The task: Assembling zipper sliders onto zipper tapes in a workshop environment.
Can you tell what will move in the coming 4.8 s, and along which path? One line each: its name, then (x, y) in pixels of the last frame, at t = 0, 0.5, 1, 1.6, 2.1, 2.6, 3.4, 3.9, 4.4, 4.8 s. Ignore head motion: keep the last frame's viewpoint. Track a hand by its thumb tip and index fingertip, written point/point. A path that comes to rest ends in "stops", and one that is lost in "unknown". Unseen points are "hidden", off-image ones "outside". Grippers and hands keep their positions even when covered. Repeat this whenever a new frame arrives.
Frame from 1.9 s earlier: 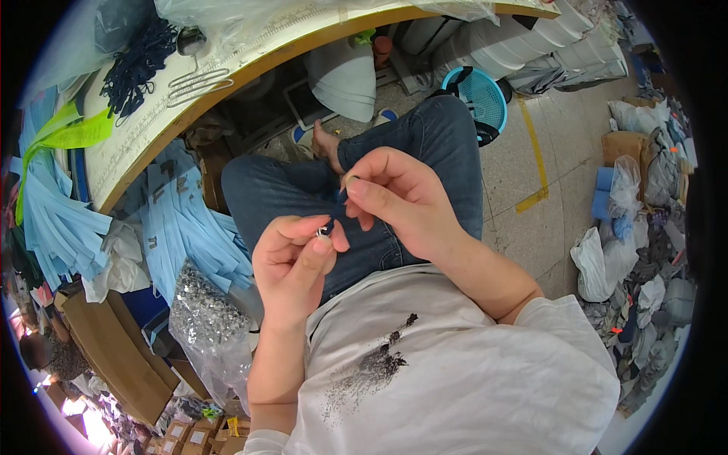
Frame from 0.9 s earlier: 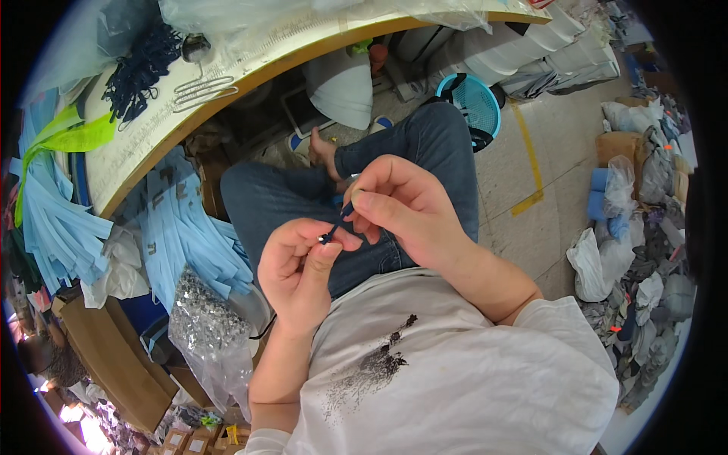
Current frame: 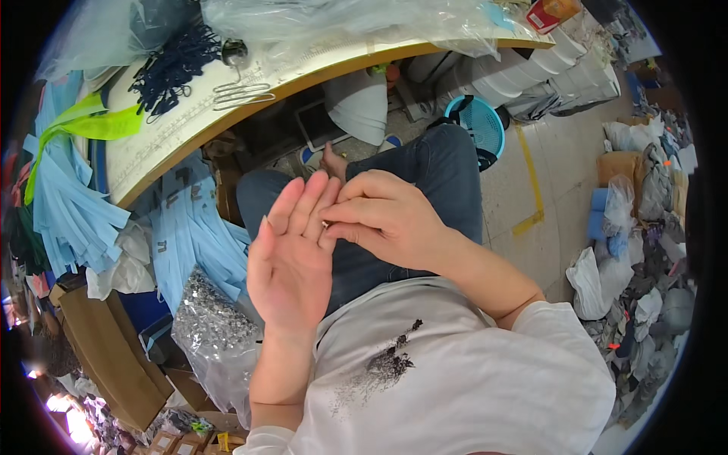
navy zipper pull cord: hidden hidden hidden (339, 223) (346, 222) (349, 221) (354, 220) (356, 224) (357, 227) (361, 228)
silver zipper slider: hidden hidden hidden (377, 209) (370, 210) (363, 218) (359, 215) (360, 213) (355, 229) (362, 233)
left hand: (259, 220)/(301, 179) (190, 133)/(193, 131) (142, 62)/(142, 61) (328, 225)/(331, 209) (338, 232)/(337, 222) unknown
right hand: (340, 236)/(333, 216) (371, 225)/(367, 212) (385, 221)/(375, 215) (389, 206)/(370, 204) (382, 209)/(363, 201) (374, 220)/(360, 210) (371, 225)/(365, 210) (372, 220)/(363, 204) (385, 207)/(384, 184) (385, 211)/(384, 192)

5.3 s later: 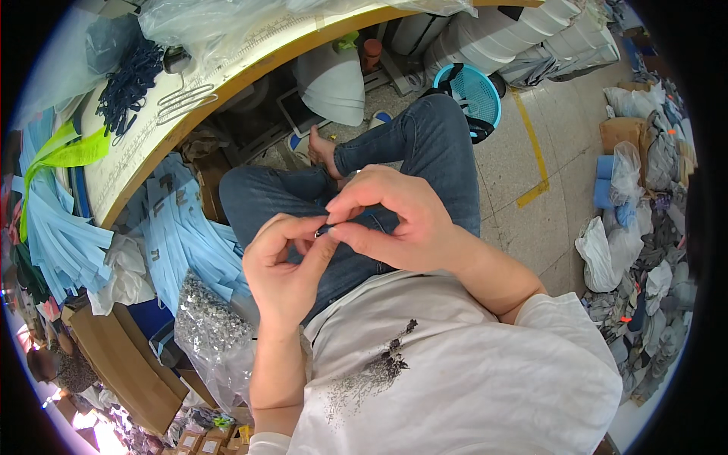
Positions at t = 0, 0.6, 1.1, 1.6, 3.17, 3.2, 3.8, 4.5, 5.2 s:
navy zipper pull cord: (324, 229) (328, 225) (324, 216) (323, 211) hidden hidden hidden hidden hidden
left hand: (332, 239)/(320, 224) (329, 240)/(321, 223) (323, 233)/(316, 217) (328, 232)/(311, 213) (260, 280)/(253, 272) (255, 292)/(249, 287) (259, 383)/(250, 376) (219, 362)/(220, 360) (227, 319)/(220, 304)
right hand: (345, 235)/(337, 209) (350, 226)/(342, 205) (338, 225)/(336, 201) (338, 222)/(334, 210) outside (256, 12)/(262, 9) (287, 274)/(285, 268) (221, 344)/(213, 342) (226, 347)/(217, 337)

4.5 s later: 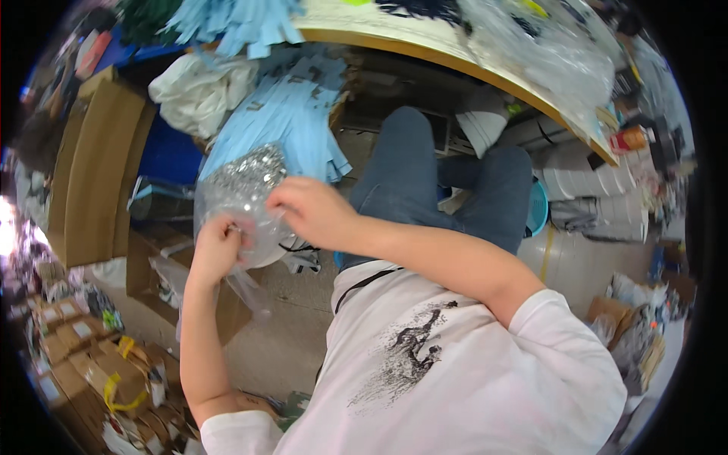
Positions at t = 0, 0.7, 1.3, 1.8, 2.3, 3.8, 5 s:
clear plastic bag of metal sliders: (242, 205) (248, 192) (244, 194) (253, 204) (261, 196) (303, 185) (303, 185)
handful of silver zipper sliders: hidden hidden hidden hidden (223, 203) hidden (557, 150)
left hand: (240, 232)/(245, 230) (264, 211)/(270, 194) (244, 194)/(241, 180) (237, 203)/(242, 189) (233, 181)/(234, 191) (160, 171)/(147, 194) (572, 148)/(568, 124)
right hand: (280, 211)/(274, 203) (285, 216)/(284, 201) (334, 181)/(334, 176) (354, 169)/(352, 169) (361, 171)/(359, 167) (390, 147)/(377, 158) (545, 140)/(544, 130)

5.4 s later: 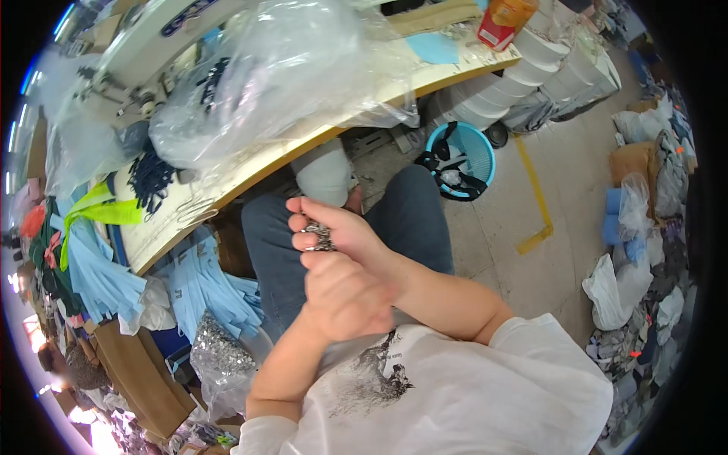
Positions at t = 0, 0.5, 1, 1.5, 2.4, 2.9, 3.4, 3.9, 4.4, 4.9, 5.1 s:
handful of silver zipper sliders: (318, 237) (313, 284) (305, 304) (313, 289) (317, 290) (316, 292) (315, 292) (316, 288) stops
navy zipper pull cord: hidden (148, 214) (156, 209) (185, 235) (282, 304) (283, 302) (282, 300) (280, 298) (278, 310) stops
left hand: (386, 294)/(379, 289) (156, 229)/(141, 223) (145, 220)/(146, 220) (229, 286)/(224, 272) (281, 313)/(266, 301) (280, 310)/(275, 305) (280, 304)/(277, 301) (277, 303)/(274, 298) (288, 306)/(279, 299) stops
right hand: (308, 199)/(295, 207) (298, 265)/(284, 271) (286, 284)/(276, 291) (297, 287)/(287, 291) (292, 293)/(286, 294) (292, 296)/(285, 297) (289, 296)/(284, 293) (293, 294)/(285, 291) stops

